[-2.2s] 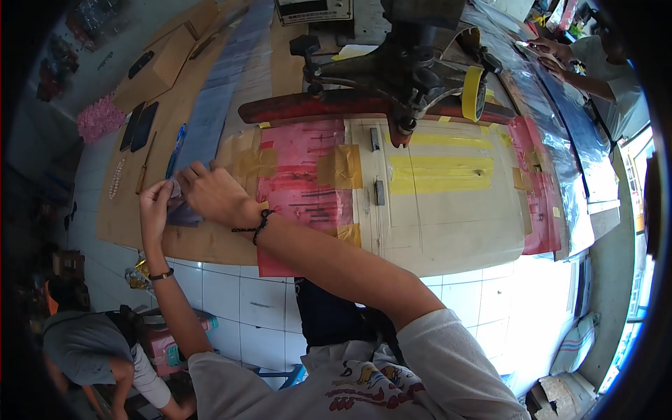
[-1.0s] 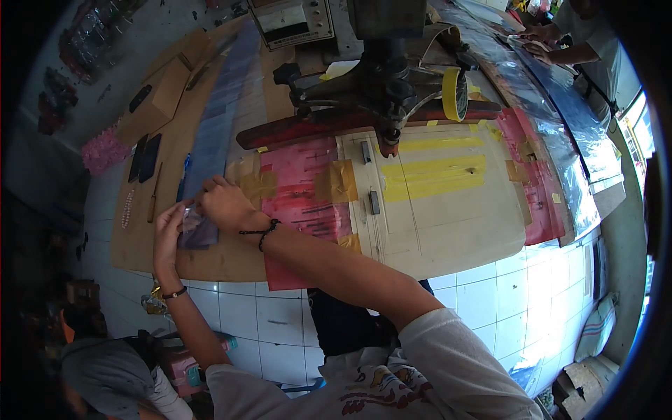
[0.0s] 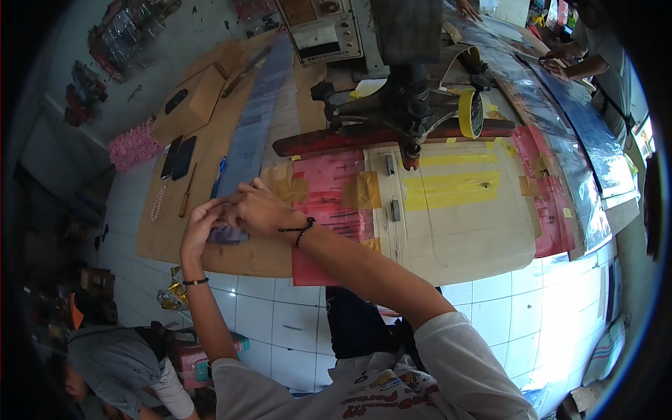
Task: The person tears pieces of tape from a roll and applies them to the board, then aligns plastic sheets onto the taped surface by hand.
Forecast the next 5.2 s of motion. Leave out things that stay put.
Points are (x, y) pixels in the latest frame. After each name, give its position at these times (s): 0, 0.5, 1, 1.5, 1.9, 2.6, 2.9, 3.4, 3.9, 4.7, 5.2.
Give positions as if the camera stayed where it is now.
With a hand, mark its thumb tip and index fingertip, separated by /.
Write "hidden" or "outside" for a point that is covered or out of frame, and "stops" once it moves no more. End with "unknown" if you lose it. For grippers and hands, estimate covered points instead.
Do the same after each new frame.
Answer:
long clear plastic sheet: (245, 154) (201, 104) (116, 77) hidden (98, 311) (222, 147) (249, 188) (354, 244) (471, 244) (604, 227) (602, 237)
left hand: (219, 205)/(228, 201) (143, 103)/(152, 95) unknown
right hand: (242, 224)/(238, 224) (237, 243)/(237, 223) (236, 249)/(229, 217) (188, 199)/(189, 174) outside/(191, 417) (470, 277)/(479, 218) (357, 274)/(345, 255) (457, 325)/(450, 330) (534, 310)/(526, 310) (570, 344)/(564, 343) (601, 292)/(596, 282)

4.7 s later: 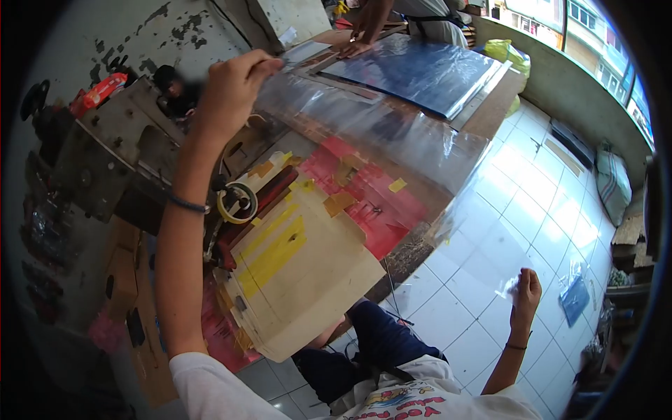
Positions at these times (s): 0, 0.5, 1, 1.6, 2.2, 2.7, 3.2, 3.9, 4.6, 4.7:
long clear plastic sheet: (420, 173) (371, 216) (264, 277) (247, 303) (355, 304) (413, 311) (452, 290) hidden hidden hidden
left hand: (276, 60)/(265, 66) (125, 171)/(145, 184) (100, 283)/(112, 288) (137, 301)/(157, 296) (203, 327)/(211, 326) (393, 318)/(387, 314) (306, 395)/(306, 377) (186, 365)/(177, 354) (177, 349)/(175, 352) (175, 349)/(174, 351)
right hand: (526, 270)/(519, 274) (501, 214)/(492, 206) (468, 207)/(464, 195) (476, 211)/(469, 198) (506, 245)/(505, 241) (396, 335)/(392, 321) (459, 290)/(461, 294) (375, 373)/(368, 370) (182, 362)/(172, 350) (180, 361)/(169, 347)

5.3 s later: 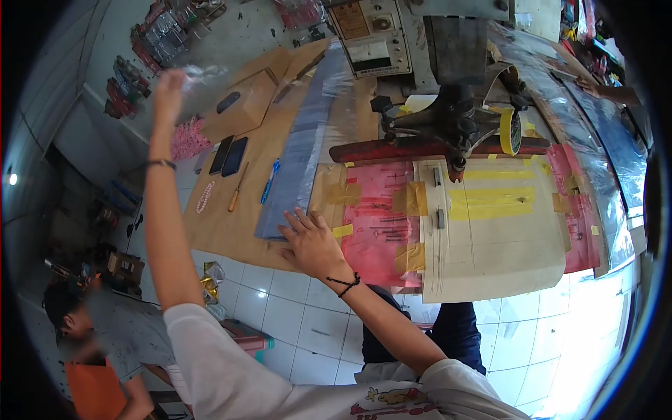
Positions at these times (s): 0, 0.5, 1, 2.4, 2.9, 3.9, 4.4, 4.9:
long clear plastic sheet: (252, 89) (106, 158) (280, 380) (498, 239) (470, 201) (462, 204) stops
right hand: (281, 251)/(282, 226) (283, 250)/(283, 226) (287, 245)/(282, 227) (519, 228)/(529, 200) (483, 209)/(477, 190) (472, 213)/(469, 180) (472, 209)/(467, 176) (477, 207)/(474, 193)

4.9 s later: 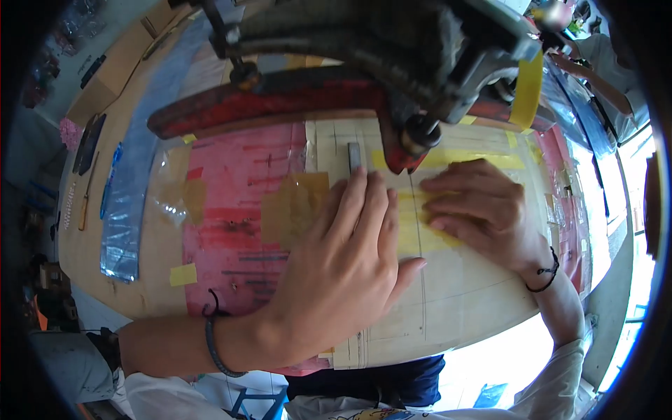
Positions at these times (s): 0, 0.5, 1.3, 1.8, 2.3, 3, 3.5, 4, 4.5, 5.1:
long clear plastic sheet: (410, 215) (403, 217) (394, 217) (399, 216) (389, 209) (393, 212) (389, 209) (401, 227) (407, 225) (407, 225)
left hand: (411, 269)/(382, 200) (413, 277)/(380, 201) (414, 276)/(382, 203) (404, 280)/(387, 199) (369, 293)/(368, 170) (371, 291)/(373, 176) (373, 292)/(370, 176) (376, 345)/(373, 215) (368, 410)/(374, 395) (366, 359)/(368, 361)
right hand: (438, 224)/(436, 199) (440, 229)/(437, 194) (448, 237)/(439, 196) (445, 252)/(436, 199) (439, 264)/(430, 202) (436, 268)/(425, 197) (440, 252)/(423, 198) (494, 415)/(494, 412) (397, 364)/(409, 346) (384, 331)/(394, 308)

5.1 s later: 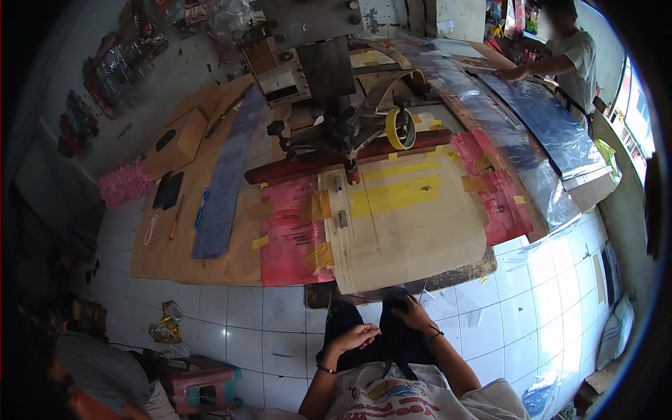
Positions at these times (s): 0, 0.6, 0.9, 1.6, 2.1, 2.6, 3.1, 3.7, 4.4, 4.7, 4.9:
long clear plastic sheet: (364, 205) (364, 205) (364, 205) (364, 205) (364, 205) (364, 205) (366, 208) (364, 208) (370, 215) (371, 216) (370, 222)
left hand: (378, 330)/(381, 335) (381, 323)/(384, 330) (383, 323)/(385, 330) (380, 325)/(384, 330) (375, 332)/(380, 320) (371, 267)/(363, 240) (371, 264)/(362, 238) (372, 265)/(364, 240) (376, 262)/(366, 237) (379, 266)/(369, 239) (375, 254)/(357, 221)
right hand: (392, 311)/(398, 295) (398, 314)/(403, 300) (400, 313)/(405, 300) (399, 312)/(404, 299) (400, 310)/(404, 298) (378, 208)/(375, 191) (366, 211)/(363, 189) (363, 195)/(361, 173) (389, 228)/(387, 210) (388, 219)/(390, 204) (390, 218)/(394, 213)

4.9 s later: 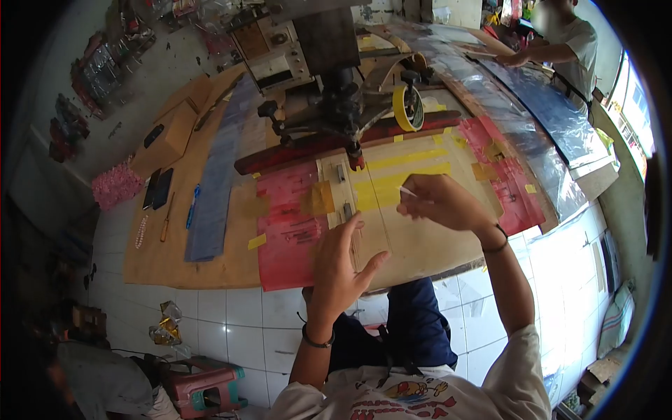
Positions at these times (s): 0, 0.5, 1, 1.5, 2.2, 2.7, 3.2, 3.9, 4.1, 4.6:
long clear plastic sheet: (378, 215) (390, 241) (386, 247) (391, 242) (388, 206) (380, 201) (375, 197) (372, 197) stops
left hand: (387, 252)/(366, 215) (356, 214)/(342, 172) (357, 226)/(330, 163) (358, 210)/(349, 181) (406, 255)/(399, 224) (394, 230)/(375, 195) (383, 213)/(368, 181) (380, 234)/(359, 200) (379, 232)/(359, 199) (371, 228)/(358, 200)
right hand: (402, 211)/(405, 205) (425, 220)/(422, 152) (424, 220)/(422, 174) (436, 206)/(432, 194) (411, 179)/(410, 172) (390, 195)/(384, 171) (386, 194)/(378, 178) (386, 189)/(379, 177) (386, 187)/(377, 176) (383, 180)/(376, 168)

